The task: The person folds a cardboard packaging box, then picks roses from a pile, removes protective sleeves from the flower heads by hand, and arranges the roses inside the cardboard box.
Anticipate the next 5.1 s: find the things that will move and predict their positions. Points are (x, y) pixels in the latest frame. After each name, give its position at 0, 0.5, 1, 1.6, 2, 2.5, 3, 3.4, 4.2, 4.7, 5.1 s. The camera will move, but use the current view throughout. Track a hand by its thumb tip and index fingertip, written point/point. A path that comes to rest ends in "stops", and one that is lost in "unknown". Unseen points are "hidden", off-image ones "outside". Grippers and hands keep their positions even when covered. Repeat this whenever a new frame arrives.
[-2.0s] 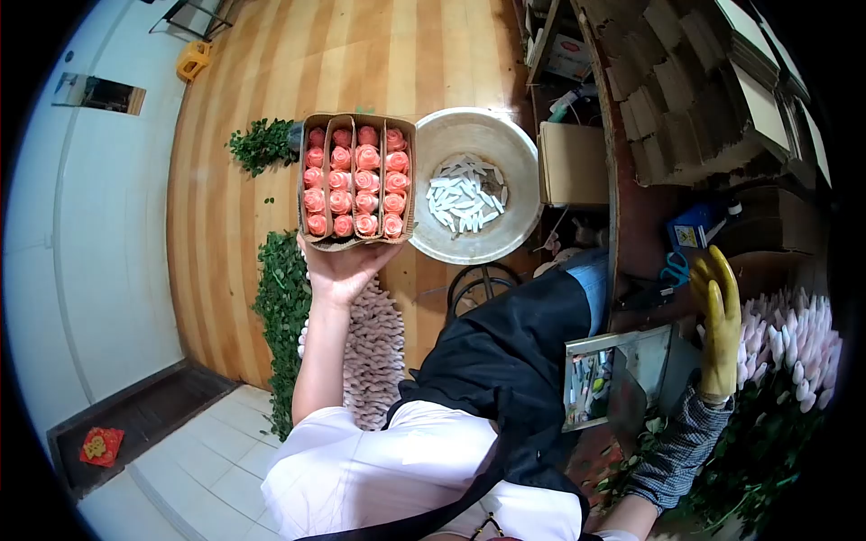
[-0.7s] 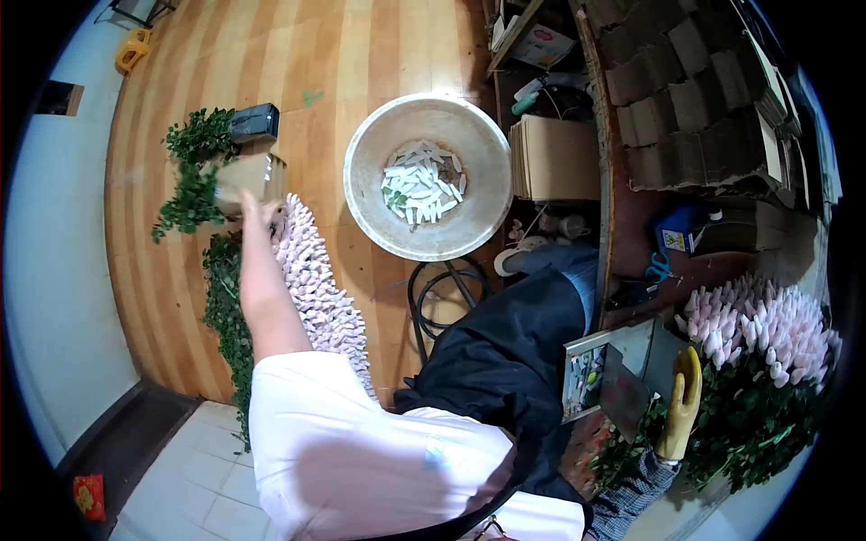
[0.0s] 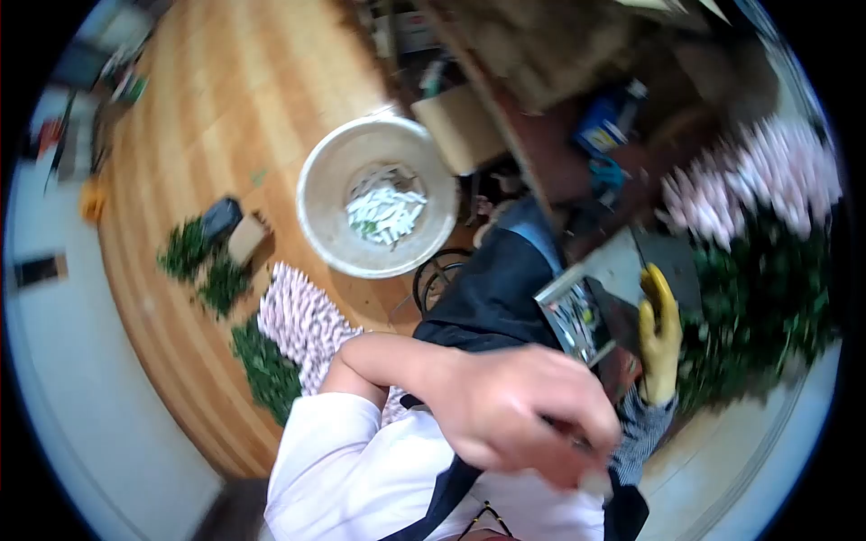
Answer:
large corrugated cardboard wrapper: (461, 128) hidden hidden hidden hidden hidden hidden hidden (457, 118) (589, 138) (600, 287)
left hand: (542, 474)/(583, 455) (694, 533)/(728, 520) (725, 515)/(736, 516) unknown
right hand: (646, 306)/(656, 274) (659, 383)/(681, 365) (704, 334)/(721, 316) (675, 320)/(692, 297) (674, 322)/(692, 300) (654, 300)/(682, 282) (667, 312)/(685, 291) (681, 313)/(690, 291) (678, 304)/(686, 289) (664, 281)/(657, 206) (611, 372)/(609, 356)

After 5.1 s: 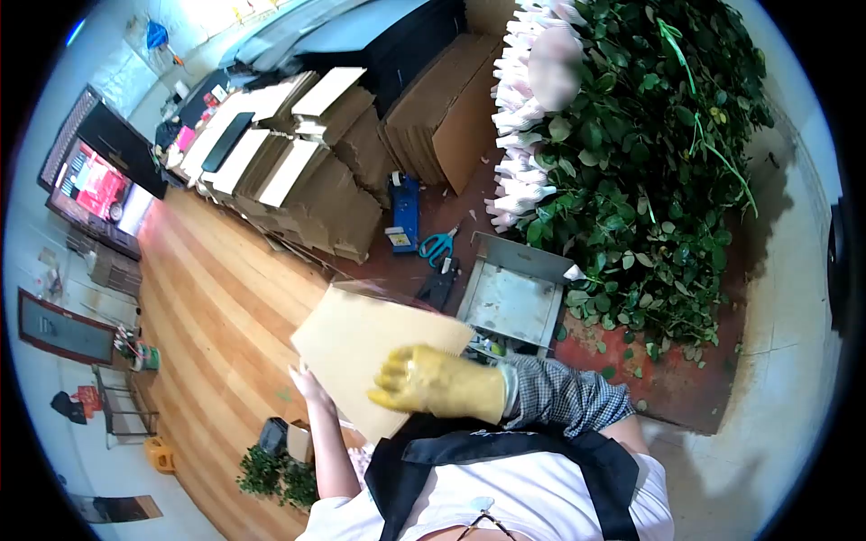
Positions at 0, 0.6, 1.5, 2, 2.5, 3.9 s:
large corrugated cardboard wrapper: (372, 354) (447, 322) (589, 289) (567, 268) (515, 297) (520, 297)
left hand: (344, 368)/(339, 352) (338, 355)/(342, 300) (382, 385)/(399, 368) (393, 287)/(391, 306) (500, 308)/(513, 295) (506, 319)/(509, 290)
right hand: (401, 398)/(380, 390) (537, 303)/(528, 280) (663, 324)/(668, 318) (631, 306)/(639, 293) (517, 288)/(521, 288) (524, 320)/(508, 289)

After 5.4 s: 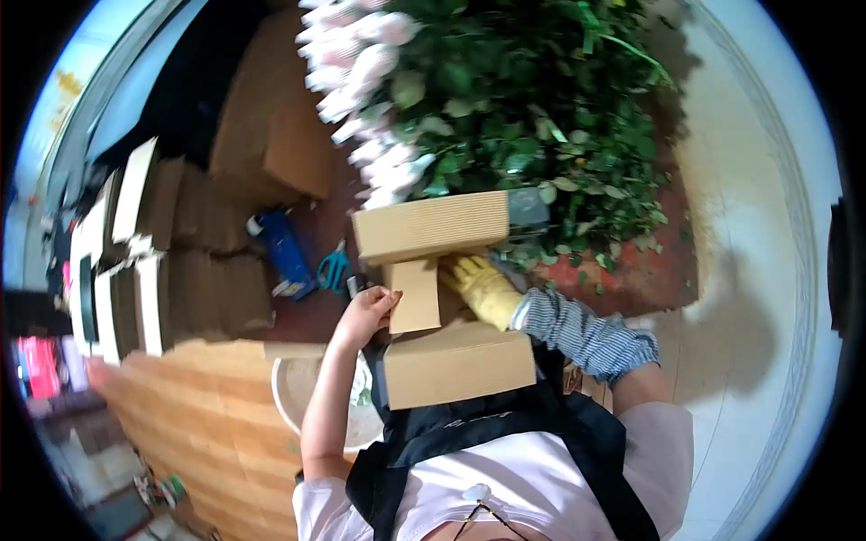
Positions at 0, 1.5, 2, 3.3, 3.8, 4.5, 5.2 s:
large corrugated cardboard wrapper: (451, 300) (429, 297) (429, 298) (431, 293) (431, 293) (431, 295) (441, 298)
green plastic tie: (629, 49) (629, 49) (629, 49) (629, 49) (629, 49) (629, 49) (722, 82)
right hand: (462, 305)/(445, 272) (442, 306)/(422, 276) (443, 310)/(423, 279) (445, 312)/(422, 277) (444, 313)/(421, 277) (451, 299)/(429, 279) outside

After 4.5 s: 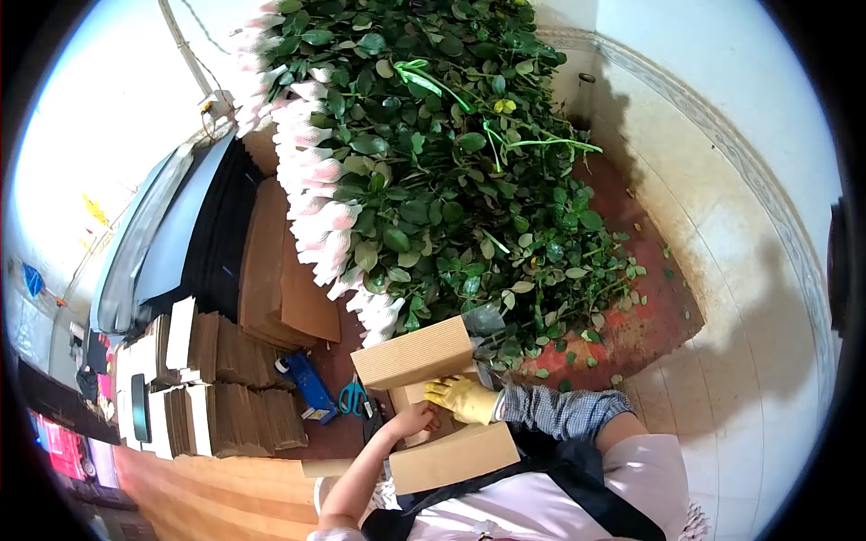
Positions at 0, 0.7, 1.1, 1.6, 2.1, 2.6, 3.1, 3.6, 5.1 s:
long-stemmed rose: hidden (492, 88) (490, 152) (533, 387) (513, 396) (513, 396) (513, 396) (513, 396) hidden
long-stemmed rose: hidden hidden hidden hidden hidden (447, 247) (434, 327) (493, 386) (508, 392)
long-stemmed rose: hidden hidden hidden hidden hidden (433, 242) (418, 307) (492, 368) (531, 354)
green plastic tie: (541, 142) (603, 134) (506, 213) stops
white mesh flower sleeve: hidden hidden (359, 119) (394, 281) (431, 419) (429, 422) (429, 422) (429, 422) hidden
white mesh flower sleeve: hidden hidden hidden hidden hidden (333, 286) (346, 382) (428, 401) hidden
white mesh flower sleeve: hidden hidden hidden hidden hidden (313, 277) (319, 358) (421, 384) (437, 370)
left hand: (434, 410)/(437, 415) (440, 418)/(437, 412) (439, 414)/(438, 414) (440, 432)/(442, 417) (439, 423)/(431, 411) (438, 422)/(430, 411) (440, 423)/(432, 412) (435, 425)/(433, 423) (432, 427)/(432, 403)
right hand: (450, 406)/(428, 393) (512, 98)/(510, 82) (634, 228)/(625, 205) (599, 368)/(593, 340) (462, 178)/(458, 169) (461, 225)/(459, 215) (477, 284)/(467, 276) (529, 373)/(522, 367) (566, 347)/(558, 330)

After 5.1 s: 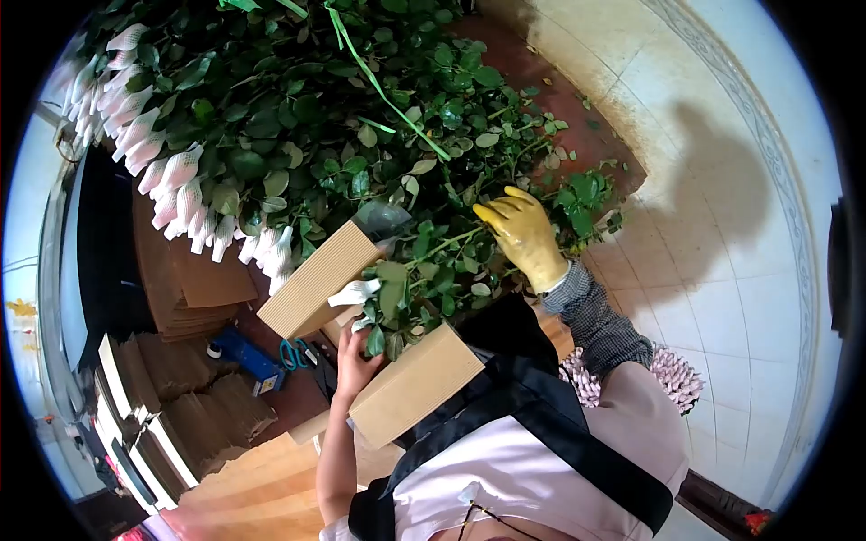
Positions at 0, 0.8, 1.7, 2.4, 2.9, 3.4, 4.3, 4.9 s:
long-stemmed rose: (453, 243) (436, 280) (443, 279) (434, 279) stops
long-stemmed rose: hidden hidden hidden hidden (267, 60) (383, 106) (611, 65) (417, 272)
long-stemmed rose: hidden hidden hidden hidden hidden (358, 135) (375, 162) (375, 162)
long-stemmed rose: hidden hidden hidden hidden hidden (344, 76) (355, 96) (355, 96)
green plastic tie: (386, 97) (386, 97) (386, 97) (386, 97) (386, 97) (386, 97) outside (345, 124)
white mesh flower sleeve: (353, 293) (359, 327) stops
right hand: (494, 223)/(478, 207) (467, 281)/(456, 271) (452, 266)/(452, 256) (423, 100)/(422, 94) (384, 35)/(386, 26) (507, 127)/(505, 106) (565, 50)/(593, 27) (413, 271)/(414, 273)

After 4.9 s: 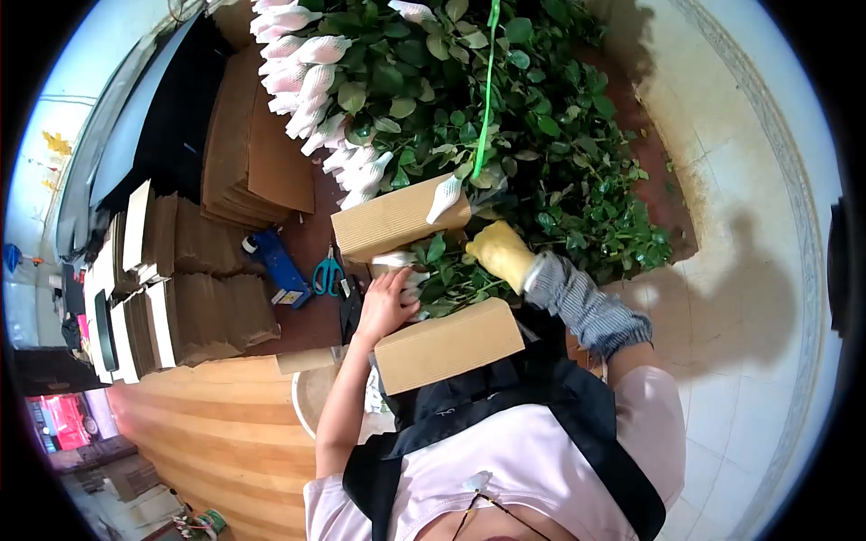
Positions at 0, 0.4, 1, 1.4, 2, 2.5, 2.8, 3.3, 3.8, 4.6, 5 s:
long-stemmed rose: (501, 57) (501, 57) (505, 34) (550, 44) outside (491, 232) (496, 251) (490, 247) stops
green plastic tie: (487, 95) (487, 95) (487, 95) (582, 47) (496, 68) (435, 91) stops
white mesh flower sleeve: hidden hidden hidden hidden hidden hidden hidden (407, 295) (407, 295) (384, 293) hidden
left hand: (414, 305)/(408, 269) (407, 303)/(410, 270) (409, 307)/(405, 267) (414, 302)/(406, 266) (409, 304)/(399, 269) (408, 290)/(399, 269) (415, 299)/(404, 269) (392, 303)/(382, 279) (410, 311)/(391, 320) (368, 302)/(366, 306) (397, 276)/(387, 278)
right hand: (478, 245)/(477, 248) (482, 261)/(478, 248) (555, 73)/(564, 58) (624, 109)/(617, 80) outside (559, 212)/(534, 201) (531, 238)/(530, 237) (529, 247)/(516, 212) (456, 301)/(452, 299) (442, 290)/(448, 284) (435, 272)/(440, 270)

